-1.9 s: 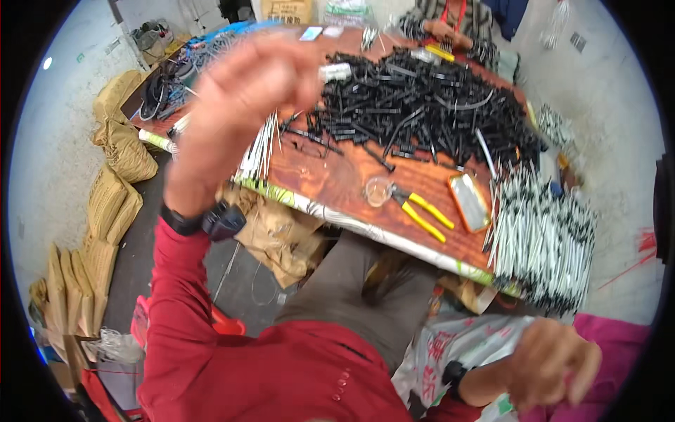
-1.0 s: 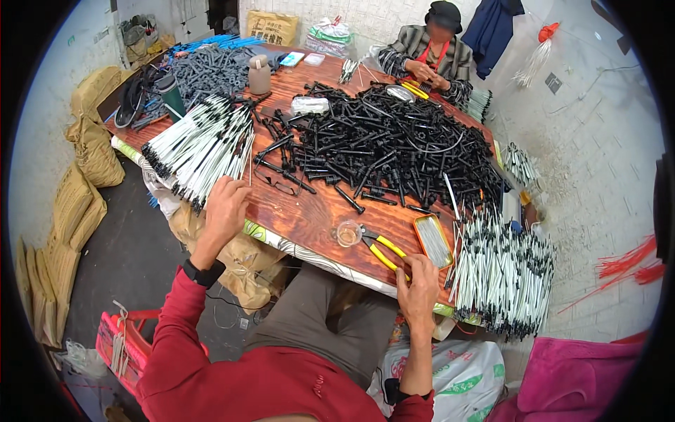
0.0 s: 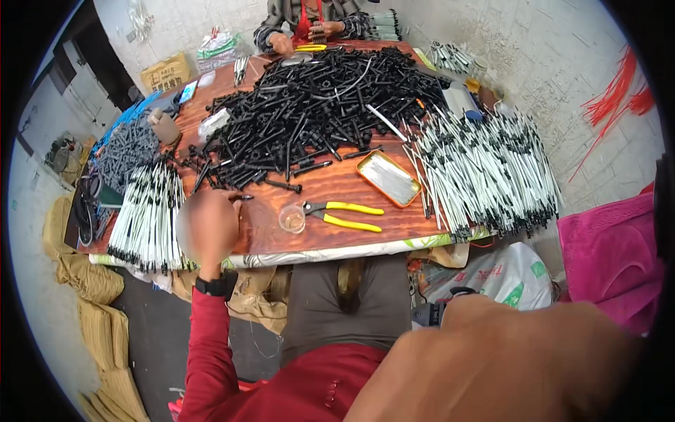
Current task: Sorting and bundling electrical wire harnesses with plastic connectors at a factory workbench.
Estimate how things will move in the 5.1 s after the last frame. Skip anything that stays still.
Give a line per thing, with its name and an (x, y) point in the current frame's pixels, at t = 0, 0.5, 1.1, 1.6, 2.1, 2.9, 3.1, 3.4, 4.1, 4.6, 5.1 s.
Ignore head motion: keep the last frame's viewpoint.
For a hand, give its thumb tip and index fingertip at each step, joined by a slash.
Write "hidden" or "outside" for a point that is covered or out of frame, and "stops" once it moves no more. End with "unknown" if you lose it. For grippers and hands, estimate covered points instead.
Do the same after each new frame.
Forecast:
black-framed eyeglasses: hidden hidden (227, 232) (232, 218) (250, 191) (308, 243) (307, 264) (290, 346) outside hidden hidden
left hand: (237, 207)/(235, 198) (231, 207)/(227, 196) (199, 208)/(194, 194) (200, 248)/(198, 227) (267, 240)/(258, 226) (241, 210)/(242, 198) (244, 240)/(255, 227) (220, 341)/(229, 346) outside outside/(195, 416) (205, 369)/(196, 375)
right hand: outside outside/(540, 411) unknown

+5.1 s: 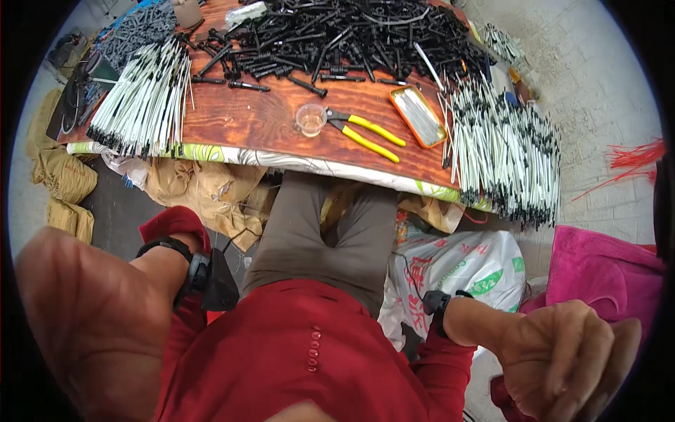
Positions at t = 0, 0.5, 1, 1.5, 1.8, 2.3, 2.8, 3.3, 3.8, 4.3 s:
small clear plastic cup: (310, 119) (310, 119) (318, 114) (407, 202) (447, 286) (600, 365) hidden hidden (360, 189) (242, 190)
left hand: (172, 277)/(160, 285) (300, 137)/(283, 103) (321, 140)/(316, 109) (377, 253)/(415, 172) (406, 300)/(454, 226) (469, 334)/(537, 324) unknown

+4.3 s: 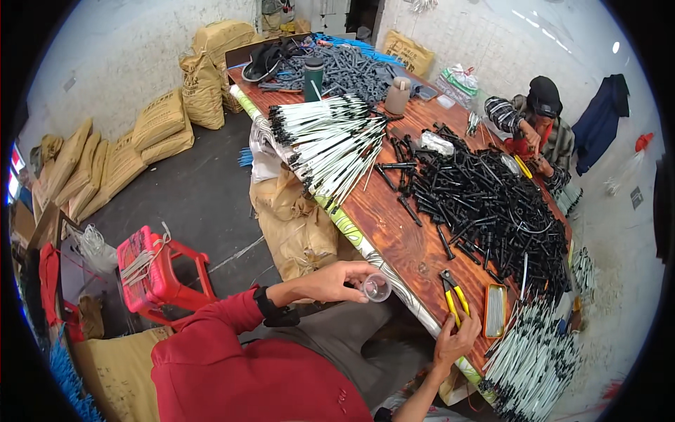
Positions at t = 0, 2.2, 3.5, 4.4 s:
left hand: (366, 302)/(384, 281) (326, 186)/(332, 184) (443, 313)/(461, 304) unknown
right hand: (457, 316)/(462, 313) (458, 322)/(466, 320) (500, 374)/(501, 377) (488, 354)/(491, 355)

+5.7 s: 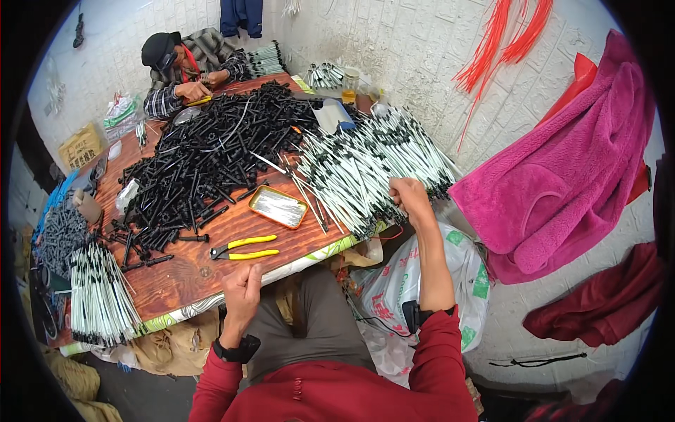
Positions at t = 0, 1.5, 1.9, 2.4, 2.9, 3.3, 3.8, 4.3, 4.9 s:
bunch of white rods with black tips: hidden hidden (333, 232) (285, 239) (277, 245) (271, 238) (264, 281) (287, 295) (275, 235)
left hand: (257, 269)/(255, 283) (278, 285)/(281, 283) (301, 264)/(297, 242) (260, 218)/(269, 214) (254, 210)/(273, 205) (234, 207)/(246, 197) (240, 226)/(256, 227) (276, 254)/(289, 262) (252, 214)/(260, 202)
right hand: (398, 179)/(400, 184) (384, 188)/(381, 195) (350, 248)/(355, 252) (326, 280)/(337, 280) (330, 281)/(326, 297) (313, 282)/(310, 288) (357, 248)/(363, 240) (399, 201)/(399, 205) (342, 273)/(344, 271)

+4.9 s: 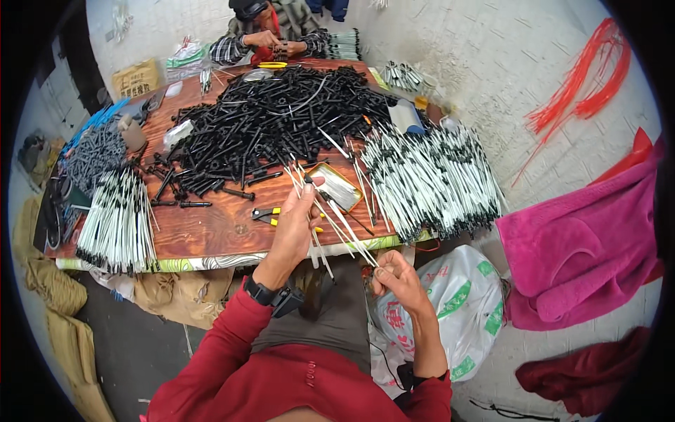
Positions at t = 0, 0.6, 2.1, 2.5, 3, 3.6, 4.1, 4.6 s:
bunch of white rods with black tips: (325, 214) (324, 223) (375, 308) (374, 309) (369, 310) (311, 241) (310, 220) (269, 176)
left hand: (310, 187)/(320, 178) (300, 176)/(313, 168) (407, 310)/(403, 299) (406, 301)/(396, 294) (395, 298)/(393, 299) (285, 174)/(295, 177) (270, 158)/(276, 161) (275, 167)/(290, 167)
right hand: (378, 269)/(380, 268) (359, 275)/(357, 282) (422, 113)/(421, 115) (383, 144)/(384, 148) (390, 138)/(395, 146) (354, 244)/(353, 241) (297, 296)/(296, 281) (264, 310)/(272, 289)

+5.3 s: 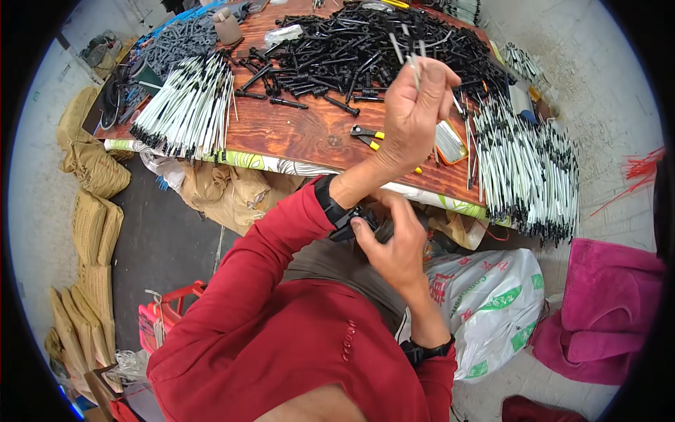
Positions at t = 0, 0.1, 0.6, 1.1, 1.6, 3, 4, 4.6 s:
bunch of white rods with black tips: (418, 76) (433, 66) (460, 60) (477, 100) (457, 98) (508, 127) (465, 91) (458, 67)
left hand: (439, 66)/(454, 79) (454, 62)/(466, 78) (482, 66)/(486, 83) (503, 110)/(497, 111) (494, 106)/(492, 102) (523, 151)/(532, 142) (506, 99)/(498, 101) (480, 80)/(478, 92)
right hand: (356, 223)/(370, 201) (360, 216)/(377, 195) (350, 223)/(361, 213) (351, 235)/(364, 217) (350, 230)/(361, 203) (348, 265)/(336, 251) (358, 228)/(361, 223) (387, 239)/(396, 246)

